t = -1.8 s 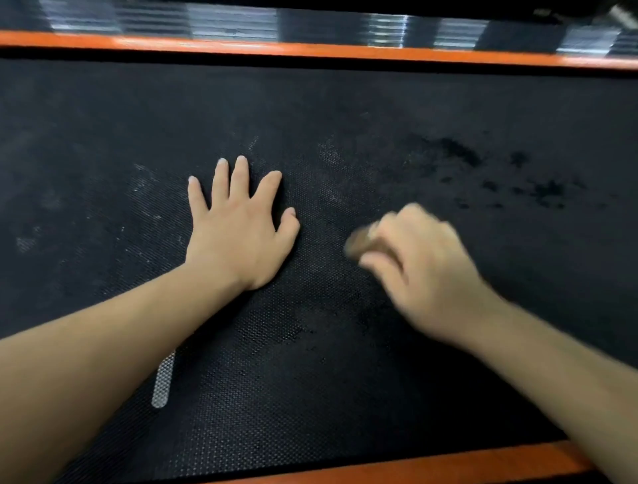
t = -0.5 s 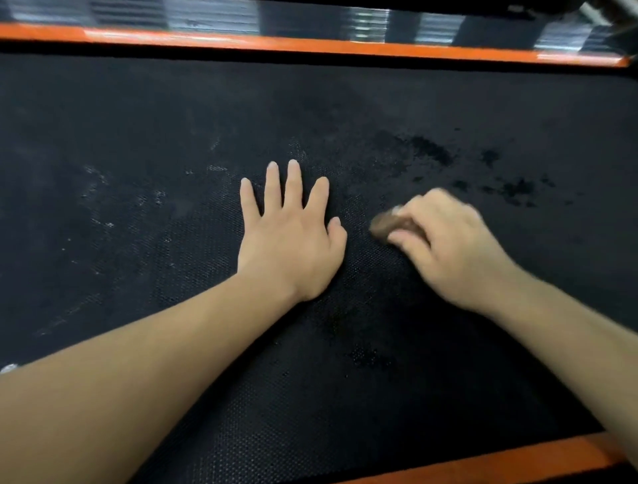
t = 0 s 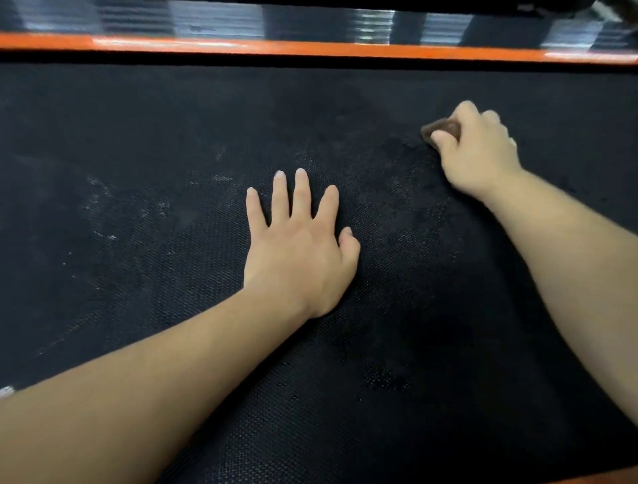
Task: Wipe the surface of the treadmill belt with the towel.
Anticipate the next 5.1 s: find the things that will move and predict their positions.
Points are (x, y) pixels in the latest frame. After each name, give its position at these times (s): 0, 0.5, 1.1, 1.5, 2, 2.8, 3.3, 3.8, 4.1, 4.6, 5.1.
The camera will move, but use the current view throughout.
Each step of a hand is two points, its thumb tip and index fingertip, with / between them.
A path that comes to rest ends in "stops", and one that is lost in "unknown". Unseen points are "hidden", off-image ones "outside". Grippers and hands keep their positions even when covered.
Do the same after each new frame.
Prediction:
folded brown towel: (442, 131) (389, 133) (378, 102) (388, 70) (428, 71) (472, 138) (454, 290) (478, 293) (507, 344) (534, 308) (529, 210)
left hand: (346, 226)/(326, 183) (347, 226)/(327, 183) (364, 226)/(339, 175) (367, 229)/(339, 176) (368, 230)/(339, 180) (369, 233)/(340, 184) (359, 232)/(343, 189) (390, 234)/(368, 194) (420, 217)/(389, 187) (447, 218)/(410, 195) (446, 219)/(408, 197)
right hand: (436, 130)/(453, 125) (380, 136)/(394, 130) (371, 108)/(383, 101) (379, 76)/(396, 67) (424, 74)/(440, 67) (460, 135)/(478, 137) (449, 297)/(464, 293) (482, 294)/(494, 298) (510, 356)/(530, 354) (541, 319)/(539, 308) (512, 204)/(529, 206)

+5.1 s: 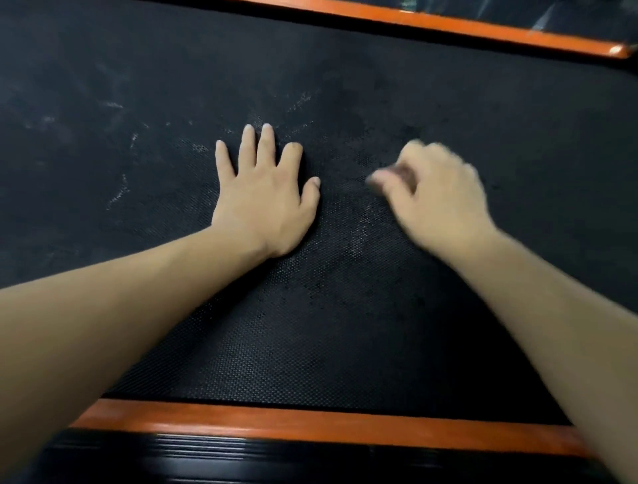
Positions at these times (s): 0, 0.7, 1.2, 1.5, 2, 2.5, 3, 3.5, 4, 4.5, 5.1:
folded brown towel: (394, 179) (356, 177) (400, 96) (376, 104) (389, 49) (371, 51) (401, 54) (432, 53) (415, 105) (400, 201) (438, 191)
left hand: (313, 175)/(293, 152) (314, 177)/(293, 154) (319, 175)/(307, 135) (319, 174)/(308, 136) (319, 174)/(309, 133) (320, 174)/(309, 134) (321, 174)/(308, 135) (321, 176)/(309, 136) (323, 176)/(309, 136) (320, 179)/(306, 142) (318, 181)/(306, 143)
right hand: (373, 168)/(399, 176) (345, 181)/(363, 178) (383, 92)/(406, 95) (361, 107)/(380, 103) (377, 47)/(400, 44) (357, 52)/(377, 48) (390, 56)/(409, 57) (426, 41)/(443, 48) (402, 103)/(421, 103) (385, 206)/(407, 206) (419, 185)/(446, 191)

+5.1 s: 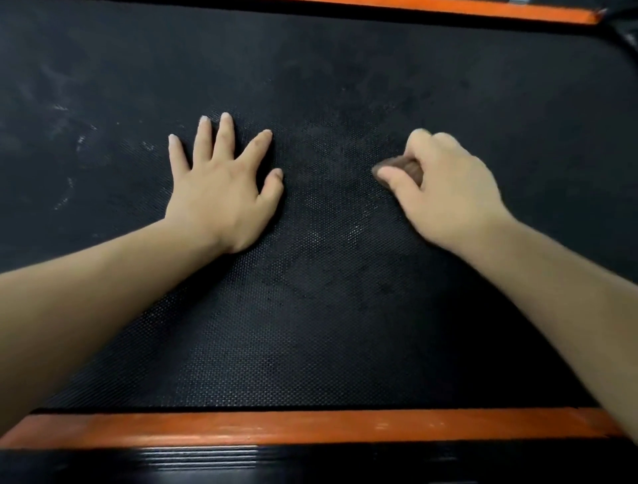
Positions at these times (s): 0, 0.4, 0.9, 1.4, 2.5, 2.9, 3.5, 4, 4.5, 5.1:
folded brown towel: (399, 170) (439, 177) (428, 175) (396, 166) (425, 25) (436, 23) (447, 81) (482, 104) (483, 181) (479, 241)
left hand: (275, 169)/(262, 132) (324, 181)/(320, 147) (342, 178)/(328, 139) (343, 176)/(328, 135) (348, 176)/(332, 135) (348, 180)/(332, 140) (351, 176)/(333, 135) (351, 179)/(333, 139) (354, 188)/(343, 153) (373, 191)/(358, 159)
right hand: (378, 165)/(408, 169) (419, 173)/(446, 179) (411, 175)/(437, 176) (380, 167)/(407, 170) (407, 26)/(430, 23) (417, 26)/(437, 25) (431, 90)/(455, 87) (460, 107)/(484, 108) (464, 180)/(494, 188) (471, 240)/(494, 243)

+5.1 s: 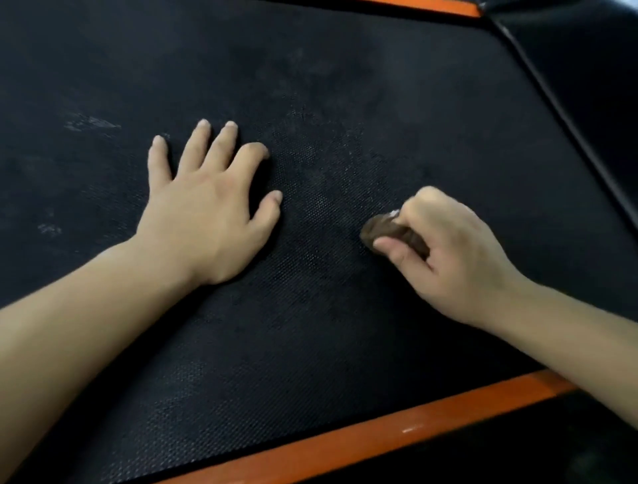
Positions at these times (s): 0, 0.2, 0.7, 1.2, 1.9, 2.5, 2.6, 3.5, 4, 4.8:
folded brown towel: (391, 234) (411, 126) (393, 108) (369, 103) (389, 8) (400, 39) (418, 26) (428, 128) (448, 226) (447, 146)
left hand: (278, 191)/(262, 156) (283, 176)/(256, 155) (310, 137)/(293, 102) (319, 135)/(295, 99) (326, 133)/(296, 96) (325, 133)/(296, 99) (326, 133)/(296, 96) (325, 141)/(294, 104) (320, 141)/(294, 108) (385, 153)/(355, 130)
right hand: (382, 234)/(406, 234) (392, 122)/(418, 126) (375, 111)/(401, 112) (355, 106)/(377, 104) (377, 5)/(393, 6) (387, 45)/(406, 45) (404, 25)/(422, 28) (423, 119)/(438, 136) (445, 227)/(443, 225) (440, 149)/(455, 142)

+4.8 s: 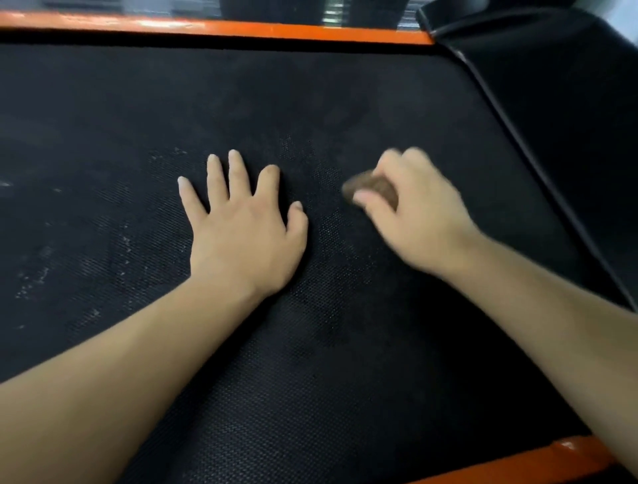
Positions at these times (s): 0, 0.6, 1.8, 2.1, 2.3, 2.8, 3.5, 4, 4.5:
folded brown towel: (370, 189) (374, 116) (424, 54) (401, 93) (406, 87) (409, 187) (472, 253) (488, 246) (466, 169)
left hand: (296, 200)/(272, 175) (300, 198)/(274, 172) (302, 199)/(273, 170) (301, 199)/(274, 169) (302, 200)/(273, 172) (300, 203)/(272, 175) (300, 202)/(276, 174) (359, 189)/(331, 167) (362, 191)/(332, 168)
right hand: (359, 192)/(380, 183) (359, 120)/(377, 117) (418, 49)/(434, 45) (397, 93)/(410, 95) (399, 84)/(412, 87) (401, 192)/(421, 193) (466, 256)/(486, 256) (485, 254)/(504, 256) (462, 166)/(475, 168)

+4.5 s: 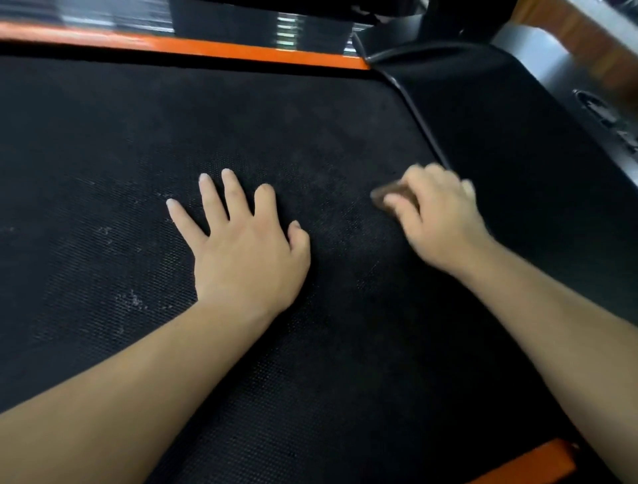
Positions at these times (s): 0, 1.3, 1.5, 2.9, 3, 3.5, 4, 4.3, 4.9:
folded brown towel: (395, 196) (393, 146) (406, 185) (478, 318) (474, 315) (519, 355) (471, 351) (317, 363) (338, 424)
left hand: (292, 220)/(262, 195) (294, 219)/(265, 198) (295, 222)/(263, 201) (288, 259)/(268, 216) (292, 303)/(269, 246) (296, 357)/(272, 284) (241, 379)/(241, 289) (185, 399)/(196, 300) (175, 406)/(189, 311)
right hand: (390, 193)/(404, 194) (407, 153)/(390, 136) (424, 193)/(402, 178) (463, 330)/(465, 319) (464, 321)/(466, 309) (502, 350)/(517, 346) (454, 322)/(478, 336) (296, 344)/(325, 352) (323, 407)/(357, 409)

